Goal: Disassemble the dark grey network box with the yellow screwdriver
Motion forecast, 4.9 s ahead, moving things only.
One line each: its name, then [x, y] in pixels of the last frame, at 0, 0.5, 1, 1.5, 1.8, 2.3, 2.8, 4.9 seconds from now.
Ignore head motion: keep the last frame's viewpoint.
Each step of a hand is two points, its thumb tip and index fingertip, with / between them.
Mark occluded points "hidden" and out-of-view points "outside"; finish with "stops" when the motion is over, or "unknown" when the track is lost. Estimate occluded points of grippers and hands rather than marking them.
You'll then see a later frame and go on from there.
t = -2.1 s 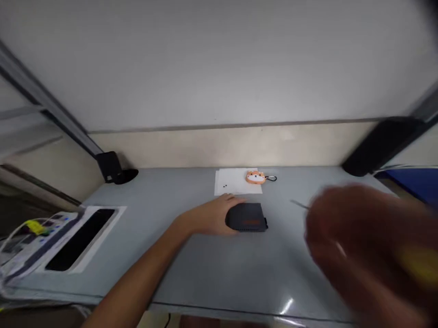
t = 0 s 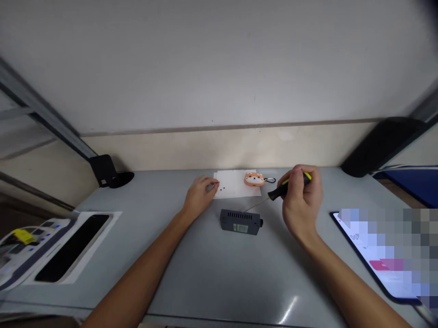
yellow and black screwdriver: [279, 191] [259, 197] [259, 198] [259, 199] [261, 196] [259, 200] [265, 195] hidden
left hand: [216, 183]/[218, 184] [217, 185]/[222, 185] [228, 217]/[235, 209] [223, 219]/[235, 208] [224, 219]/[233, 208] [226, 221]/[233, 212] [230, 215]/[226, 219] [211, 179]/[218, 182]
right hand: [295, 165]/[290, 175] [267, 179]/[269, 186] [270, 178]/[270, 185] [270, 178]/[270, 186] [274, 177]/[275, 184] [269, 179]/[270, 186] [279, 175]/[279, 183] unknown

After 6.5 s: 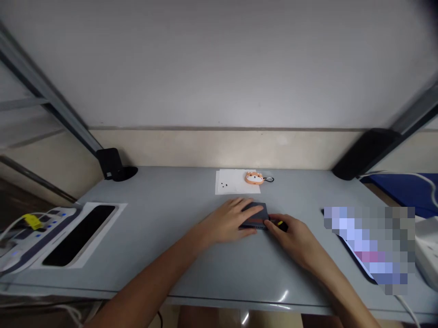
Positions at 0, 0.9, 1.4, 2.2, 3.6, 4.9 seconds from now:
yellow and black screwdriver: [281, 224] [285, 214] [313, 186] [277, 199] [282, 190] [273, 197]
dark grey network box body with circuit board: [249, 217] [238, 217] [244, 219] [244, 219] [240, 216] [245, 219]
dark grey network box cover: [255, 214] [262, 217] [303, 216] stops
left hand: [256, 230]/[263, 211] [233, 234]/[246, 201] [242, 236]/[252, 204] [256, 232]/[260, 217] [244, 183]/[242, 188] [245, 226]/[250, 216]
right hand: [265, 219]/[263, 219] [268, 217]/[264, 204] [291, 182]/[287, 180] [267, 175]/[266, 178] [299, 176]/[294, 177] [282, 176]/[276, 189]

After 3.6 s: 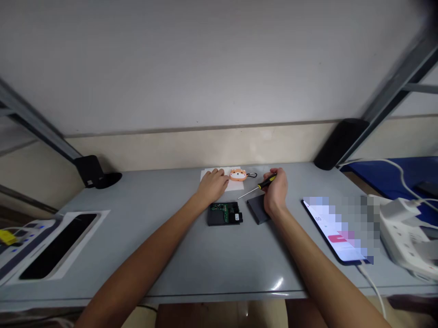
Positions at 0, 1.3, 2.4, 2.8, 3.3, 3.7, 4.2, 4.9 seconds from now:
yellow and black screwdriver: [262, 185] [247, 193] stops
left hand: [227, 181]/[226, 186] [227, 222]/[232, 213] [227, 224]/[232, 210] stops
right hand: [277, 170]/[272, 172] [253, 172]/[250, 185] [248, 175]/[247, 186] stops

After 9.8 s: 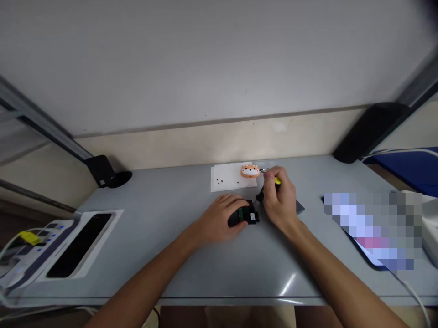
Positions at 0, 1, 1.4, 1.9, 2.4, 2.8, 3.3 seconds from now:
yellow and black screwdriver: [262, 194] [258, 186] [262, 185] [263, 183] [257, 180] [262, 177] [279, 172]
left hand: [243, 221]/[250, 209] [245, 220]/[247, 214] [244, 220]/[247, 214] [245, 222]/[247, 215] [245, 221]/[245, 214] [245, 217]/[246, 210] [232, 188]/[233, 192]
right hand: [266, 173]/[266, 182] [269, 163]/[259, 175] [276, 159]/[261, 174] [273, 159]/[262, 173] [266, 162]/[255, 167] [272, 159]/[261, 165] [293, 156]/[277, 159]

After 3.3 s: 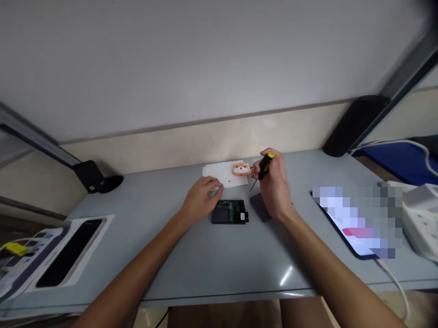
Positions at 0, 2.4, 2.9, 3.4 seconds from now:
yellow and black screwdriver: [264, 168] [253, 186] [248, 196] [237, 211]
right hand: [275, 152]/[262, 155] [254, 186]/[242, 179] [231, 206]/[233, 194] [231, 222]/[223, 209]

